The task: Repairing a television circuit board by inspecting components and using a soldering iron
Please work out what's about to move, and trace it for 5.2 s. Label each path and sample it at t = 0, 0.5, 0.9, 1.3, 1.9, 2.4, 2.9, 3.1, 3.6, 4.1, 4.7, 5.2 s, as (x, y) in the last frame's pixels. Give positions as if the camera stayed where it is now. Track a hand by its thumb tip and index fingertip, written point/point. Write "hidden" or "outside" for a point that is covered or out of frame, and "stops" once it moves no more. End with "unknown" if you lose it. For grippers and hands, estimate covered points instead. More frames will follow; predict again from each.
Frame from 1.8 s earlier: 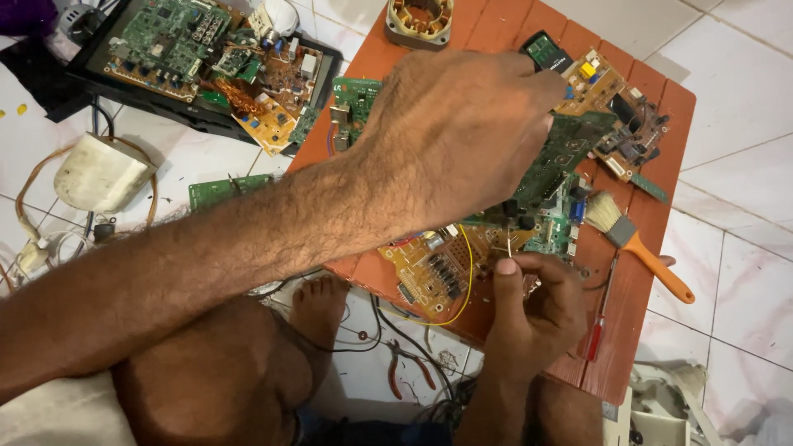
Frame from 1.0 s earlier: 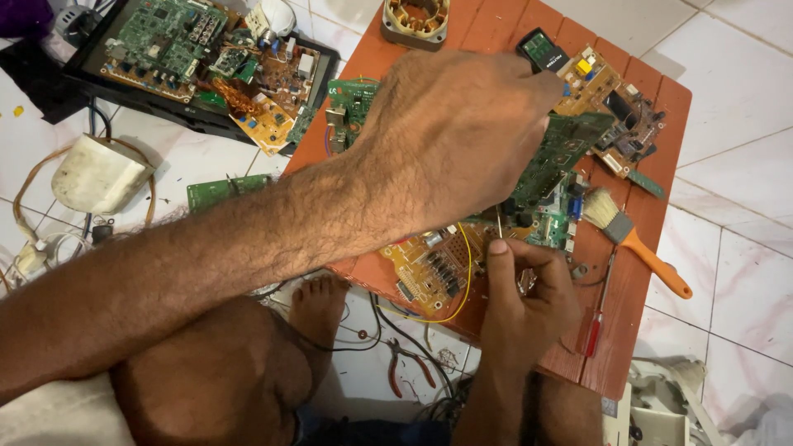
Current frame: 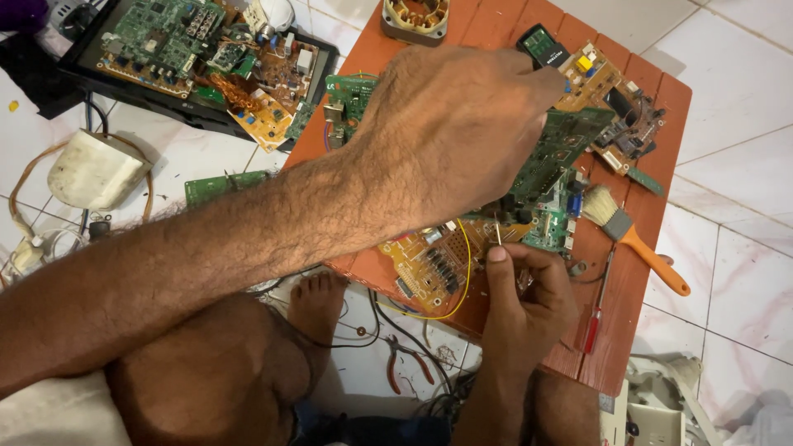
left hand: (505, 102)/(513, 114) (503, 98)/(517, 111) (507, 101)/(518, 111) (508, 103)/(532, 101) (508, 104)/(534, 101) (508, 108)/(531, 105) (511, 110)/(533, 104) (511, 112)/(532, 106) (510, 108)/(531, 109) (518, 104)/(524, 109) (510, 111)/(523, 111) (474, 111)/(592, 81)

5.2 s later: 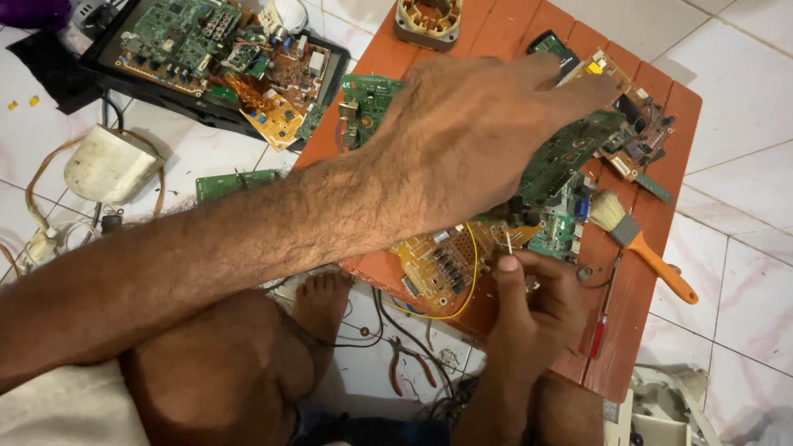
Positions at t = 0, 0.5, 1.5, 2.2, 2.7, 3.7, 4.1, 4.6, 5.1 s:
large green circuit board: (558, 161) (564, 176) (591, 158) (582, 166) (580, 162) (593, 151) (590, 156) stops
thin silver solder wire: (509, 245) (570, 249) (556, 219) (516, 231) (525, 234) (545, 239) (551, 234) (554, 231) (548, 227)
left hand: (486, 116)/(604, 89) (546, 135)/(579, 137) (564, 152)/(572, 147) (554, 146)/(553, 148) (553, 146)/(551, 145) (555, 179)/(571, 175) (564, 194)/(563, 190) (564, 194)/(536, 206) (547, 191)/(528, 203)
right hand: (510, 259)/(517, 258) (563, 260)/(572, 267) (555, 235)/(566, 237) (519, 239)/(520, 249) (514, 233)/(518, 246) (542, 250)/(551, 258) (550, 246)/(559, 249) (563, 241)/(551, 246) (541, 237)/(548, 250)

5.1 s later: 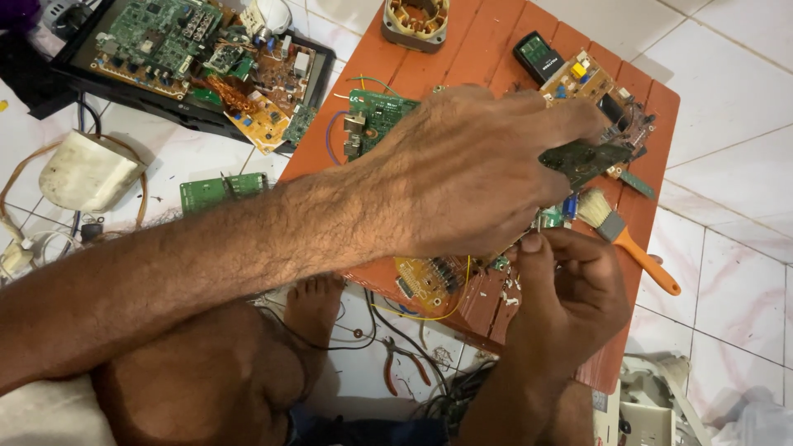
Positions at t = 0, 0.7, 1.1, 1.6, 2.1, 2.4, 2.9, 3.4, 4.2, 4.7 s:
large green circuit board: (579, 162) (580, 163) (578, 165) (585, 159) (586, 159) (585, 158) (585, 166) (585, 170) (587, 174) (584, 180)
thin silver solder wire: (539, 227) (523, 251) (510, 269) (494, 268) (482, 280) (489, 282) (536, 238) (521, 252) (529, 240) (522, 240)
left hand: (539, 192)/(520, 204) (556, 194)/(528, 199) (538, 205)/(511, 210) (546, 185)/(545, 190) (544, 184)/(560, 176) (538, 184)/(572, 177) (555, 200)/(552, 192) (536, 190)/(529, 186) (547, 200)/(539, 194) (539, 210)/(528, 200)
right hand: (533, 236)/(540, 249) (543, 242)/(524, 248) (528, 242)/(528, 251) (525, 252)/(528, 266) (514, 236)/(513, 249) (524, 246)/(531, 259) (533, 246)/(541, 258) (533, 243)/(519, 238) (530, 247)/(528, 254) (520, 251)/(518, 251)

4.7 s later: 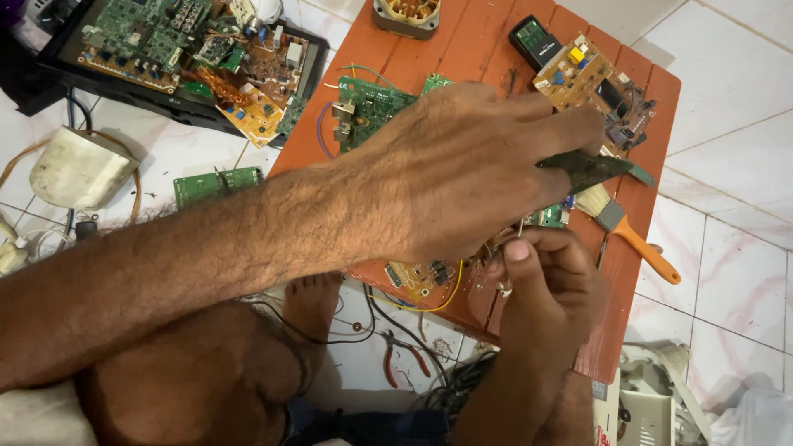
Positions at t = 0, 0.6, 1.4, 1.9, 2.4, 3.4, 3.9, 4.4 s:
thin silver solder wire: (519, 233) (498, 271) (488, 269) (488, 269) (488, 267) (494, 268) (502, 264) hidden
left hand: (536, 202)/(525, 192) (519, 184)/(538, 168) (539, 173)/(529, 173) (541, 174)/(531, 173) (529, 181)/(530, 179) (533, 180)/(537, 178) (542, 181)/(531, 185) (524, 188)/(536, 198)
right hand: (517, 244)/(515, 244) (505, 237)/(509, 245) (504, 225)/(502, 242) (504, 223)/(502, 243) (507, 221)/(511, 244) (515, 211)/(522, 246) (516, 211)/(531, 235) (536, 214)/(538, 233)

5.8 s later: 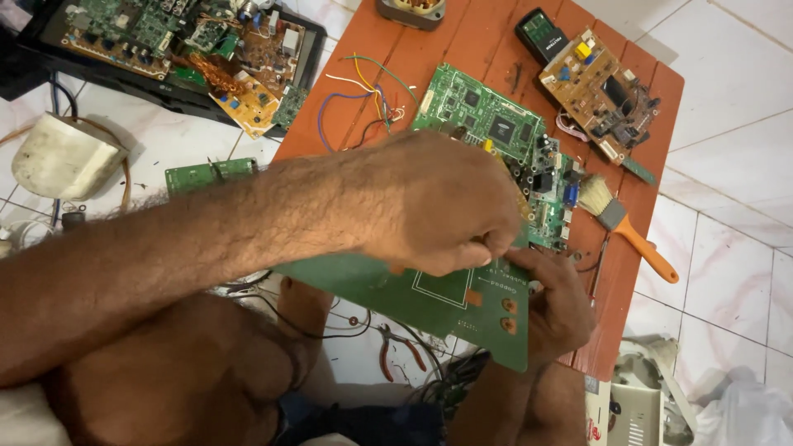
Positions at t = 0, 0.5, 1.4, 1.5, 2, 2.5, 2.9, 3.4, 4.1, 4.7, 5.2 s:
large green circuit board: (415, 287) (399, 274) (398, 274) (397, 283) (409, 295) (416, 264) (430, 240) (484, 221) (465, 227) (477, 159) (455, 159)
left hand: (487, 253)/(472, 257) (477, 241)/(473, 229) (485, 263)/(524, 206) (490, 264)/(521, 205) (497, 273)/(532, 214) (489, 242)/(522, 182) (496, 195)/(500, 118) (528, 170)/(519, 133) (528, 192)/(497, 180) (497, 78)/(508, 29) (477, 65)/(487, 19)
right hand: (489, 261)/(519, 253) (501, 258)/(515, 251) (511, 256)/(516, 256) (506, 271)/(520, 255) (526, 279)/(522, 259) (534, 305)/(548, 285) (638, 362)/(640, 357) (493, 409)/(484, 412) (419, 337)/(420, 342) (404, 344)/(399, 345) (385, 342)/(382, 339)

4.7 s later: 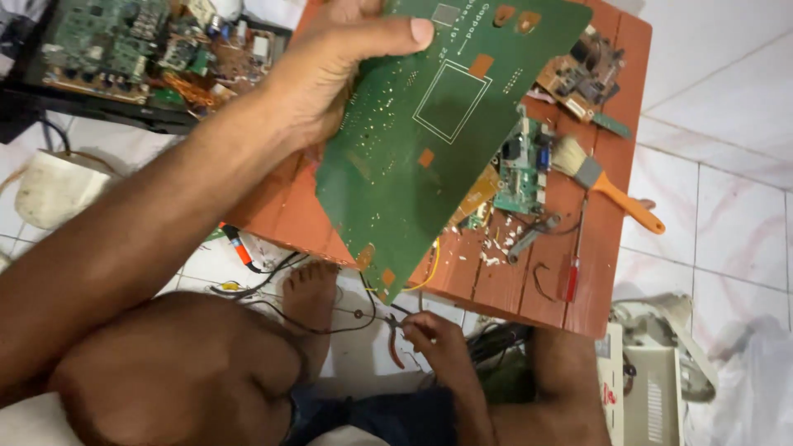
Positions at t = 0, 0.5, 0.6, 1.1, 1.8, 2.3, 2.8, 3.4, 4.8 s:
large green circuit board: (428, 130) (404, 132) (403, 133) (392, 200) (396, 202) (395, 201) (398, 200) (409, 196) (402, 194)
left hand: (427, 45)/outside (402, 35)/outside (406, 40)/outside (459, 173)/(472, 104) (452, 174)/(463, 106) (448, 173)/(460, 100) (442, 166)/(448, 108) (437, 242)/(512, 178) (454, 225)/(488, 180)
right hand: (406, 328)/(402, 329) (383, 326)/(381, 324) (377, 326)/(379, 327) (361, 349)/(362, 347) (369, 342)/(367, 334) (369, 342)/(368, 334) (367, 345)/(365, 337) (371, 358)/(367, 347) (472, 298)/(475, 305)

